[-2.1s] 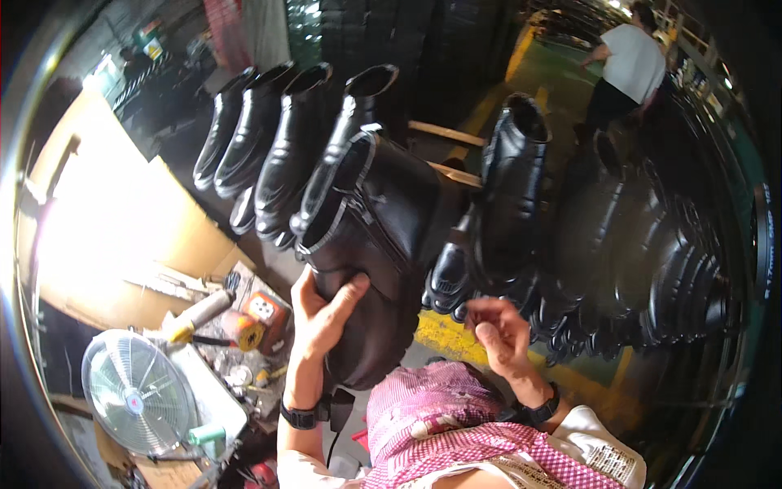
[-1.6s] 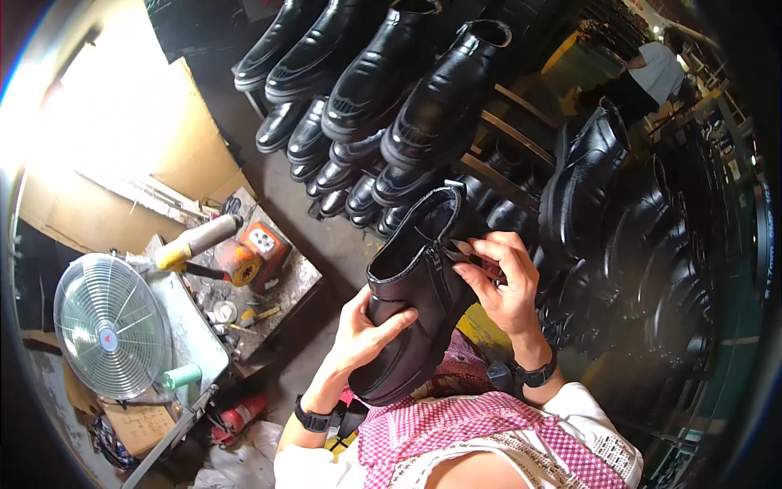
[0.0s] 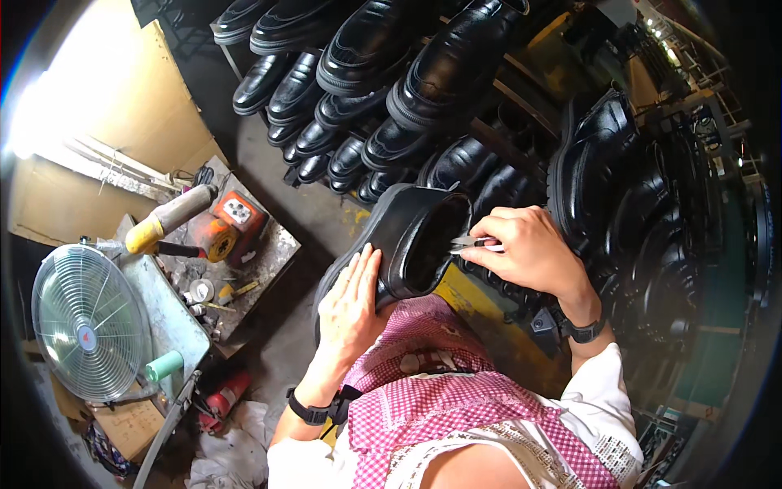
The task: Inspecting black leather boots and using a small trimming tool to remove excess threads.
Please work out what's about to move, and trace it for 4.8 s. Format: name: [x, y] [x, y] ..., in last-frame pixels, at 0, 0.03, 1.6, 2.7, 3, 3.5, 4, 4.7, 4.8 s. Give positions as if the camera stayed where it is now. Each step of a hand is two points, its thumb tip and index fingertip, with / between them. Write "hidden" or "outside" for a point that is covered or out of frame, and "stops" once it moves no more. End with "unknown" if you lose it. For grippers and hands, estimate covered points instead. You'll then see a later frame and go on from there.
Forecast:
black leather ankle boot: [397, 251] [398, 251] [395, 293] [390, 297] [388, 297] [391, 298] stops
small thread snips: [474, 243] [474, 245] [430, 242] [428, 256] [413, 257] [456, 254] [428, 260] [429, 244] [425, 244]
left hand: [391, 297]/[377, 254] [391, 296]/[377, 254] [395, 297]/[386, 281] [387, 302]/[380, 284] [388, 302]/[381, 282] [381, 302]/[377, 286] [391, 299]/[384, 279] unknown
right hand: [472, 251]/[483, 236] [473, 251]/[483, 237] [434, 250]/[439, 228] [429, 263]/[433, 245] [418, 265]/[423, 248] [444, 262]/[448, 250] [431, 270]/[439, 248] [433, 253]/[442, 236] [429, 252]/[439, 235]

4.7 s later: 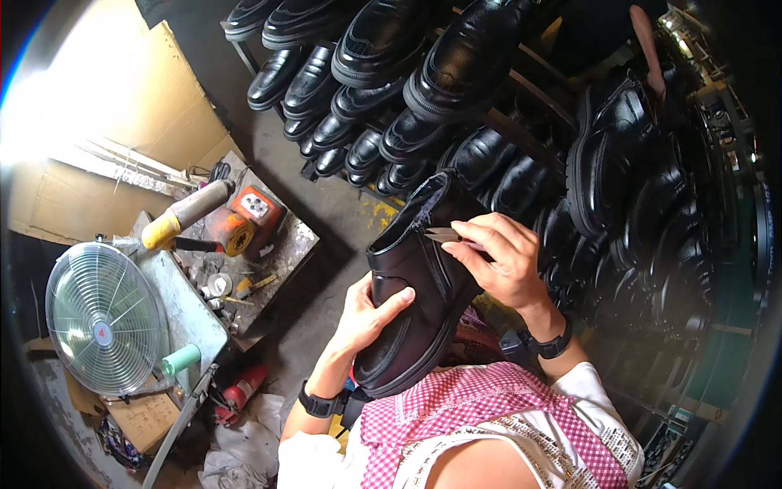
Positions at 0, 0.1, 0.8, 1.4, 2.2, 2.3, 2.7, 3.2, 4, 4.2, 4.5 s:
black leather ankle boot: [415, 286] [415, 286] [442, 224] [566, 93] [545, 101] stops
black leather ankle boot: [608, 159] [608, 159] [608, 159] [608, 159] [608, 159] [608, 159] [608, 159] [608, 159] [591, 136] [596, 139] [631, 184]
small thread snips: [450, 236] [446, 235] [592, 231] [579, 267] [527, 265] [531, 269] [548, 281] [581, 304] [576, 283] [582, 278] [610, 280]
right hand: [454, 245]/[463, 227] [450, 244]/[460, 227] [584, 238]/[586, 222] [574, 272]/[578, 261] [521, 270]/[527, 261] [526, 275]/[531, 267] [545, 290]/[549, 280] [581, 311]/[581, 303] [575, 288]/[576, 277] [577, 288]/[582, 275] [605, 288]/[614, 256]

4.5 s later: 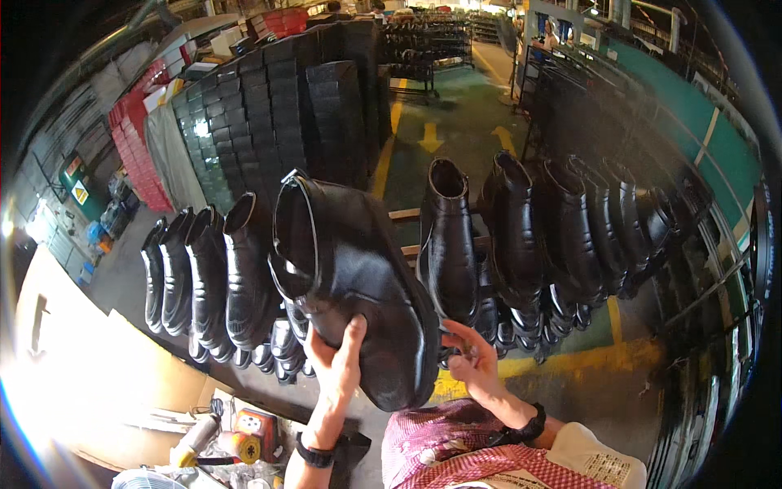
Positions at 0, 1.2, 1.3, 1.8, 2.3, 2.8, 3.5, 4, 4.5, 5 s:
black leather ankle boot: [360, 293] [360, 440] [360, 440] [352, 436] [347, 436] [347, 436] [347, 435] [346, 435] [338, 420] [351, 412]
small thread snips: [452, 348] [400, 410] [391, 406] [352, 404] [344, 407] [345, 399] [339, 417] [343, 416] [354, 428] [346, 435]
left hand: [358, 316]/[343, 305] [388, 452]/[329, 449] [386, 452]/[331, 448] [373, 450]/[324, 442] [370, 450]/[322, 438] unknown
right hand: [445, 361]/[447, 324] [403, 417]/[405, 398] [389, 417]/[393, 398] [351, 414]/[355, 398] [344, 411]/[347, 401] [345, 406]/[346, 391] [342, 420]/[342, 407] [350, 418]/[350, 408] [356, 428]/[338, 408] [358, 426]/[357, 420]

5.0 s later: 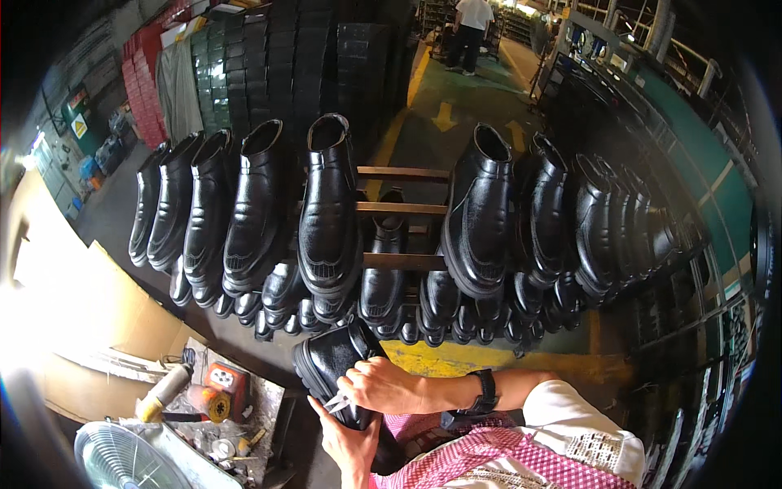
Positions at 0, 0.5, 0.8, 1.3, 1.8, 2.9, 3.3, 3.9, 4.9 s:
black leather ankle boot: [346, 377] [356, 370] [369, 353] [369, 372] [381, 218] [393, 199] stops
black leather ankle boot: [480, 214] [480, 214] [480, 214] [480, 214] [480, 214] [464, 204] [481, 216] [500, 223] [513, 235]
small thread snips: [340, 401] [354, 393] [400, 368] [530, 321] [500, 333] [555, 219] [518, 203] [553, 172] [574, 224]
left hand: [378, 416]/[306, 398] [384, 409]/[317, 386] [392, 403]/[331, 367] [372, 416]/[335, 368] [338, 225]/[356, 220] [476, 212]/[432, 169] [488, 234]/[456, 205] [503, 263]/[464, 223] [501, 281]/[494, 245]
right hand: [353, 392]/[353, 386] [369, 386]/[369, 374] [412, 355]/[416, 349] [516, 315]/[519, 305] [489, 331]/[490, 320] [546, 224]/[532, 215] [499, 215]/[507, 216] [536, 178]/[533, 197] [580, 230]/[595, 226]

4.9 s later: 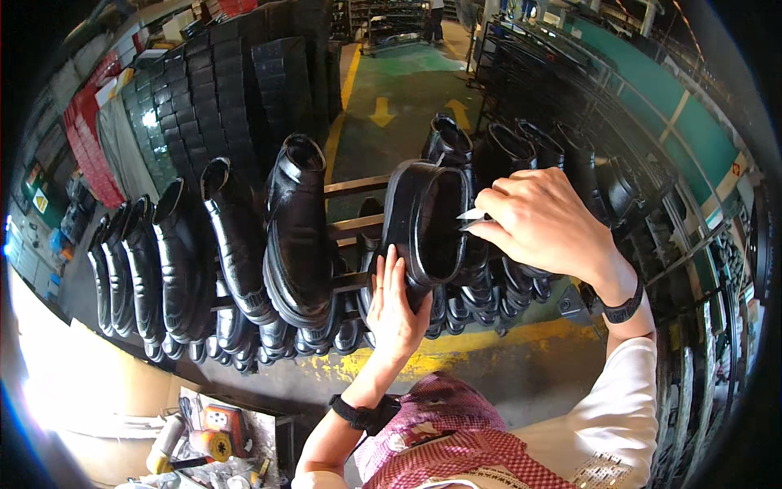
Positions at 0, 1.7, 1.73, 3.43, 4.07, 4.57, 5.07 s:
black leather ankle boot: [422, 238] [370, 205] [374, 213] [397, 205] stops
black leather ankle boot: [450, 149] [450, 149] [450, 149] [450, 149] [491, 200] [508, 282] [533, 270]
small thread snips: [474, 219] [498, 197] [500, 204] [532, 278] [486, 255] hidden hidden
left hand: [422, 288]/[396, 257] [392, 227]/[346, 194] [391, 219]/[347, 185] [369, 258]/[365, 226] [418, 251]/[422, 226] [393, 211]/[423, 206] [452, 223]/[445, 210]
right hand: [482, 225]/[503, 214] [508, 205]/[512, 194] [509, 214]/[512, 203] [517, 273]/[504, 266] [468, 252]/[471, 246] [521, 337]/[518, 284] [525, 357]/[511, 332]

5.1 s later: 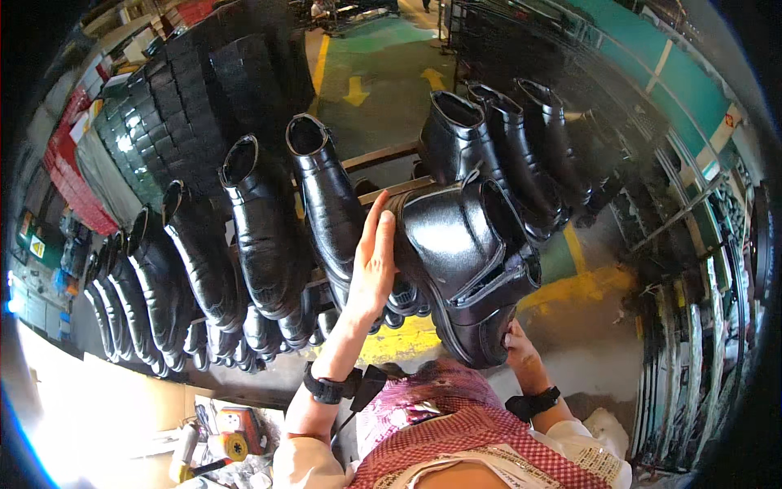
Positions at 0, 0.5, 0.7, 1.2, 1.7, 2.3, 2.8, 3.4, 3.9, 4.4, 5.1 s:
black leather ankle boot: [464, 263] [464, 272] [465, 276] [443, 277] [470, 259] [467, 263] [471, 295] [445, 291] [448, 291] [453, 291] [484, 294]
small thread snips: hidden hidden hidden [545, 311] [505, 318] [494, 321] [552, 293] hidden hidden hidden hidden
left hand: [383, 213]/[386, 196] [451, 303]/[378, 222] [449, 309]/[374, 227] [425, 291]/[375, 246] [460, 306]/[401, 251] [469, 308]/[421, 254] [459, 314]/[415, 251] [393, 285]/[387, 266] [411, 290]/[398, 262] [432, 308]/[413, 267] [425, 292]/[428, 274]
right hand: [502, 339]/[488, 311] [482, 332]/[475, 313] [478, 335]/[474, 318] [510, 314]/[512, 307] [471, 321]/[480, 332] [477, 325]/[484, 330] [534, 290]/[538, 293] [481, 334]/[464, 324] [471, 342]/[470, 305] [469, 343]/[469, 311] [474, 300]/[484, 270]

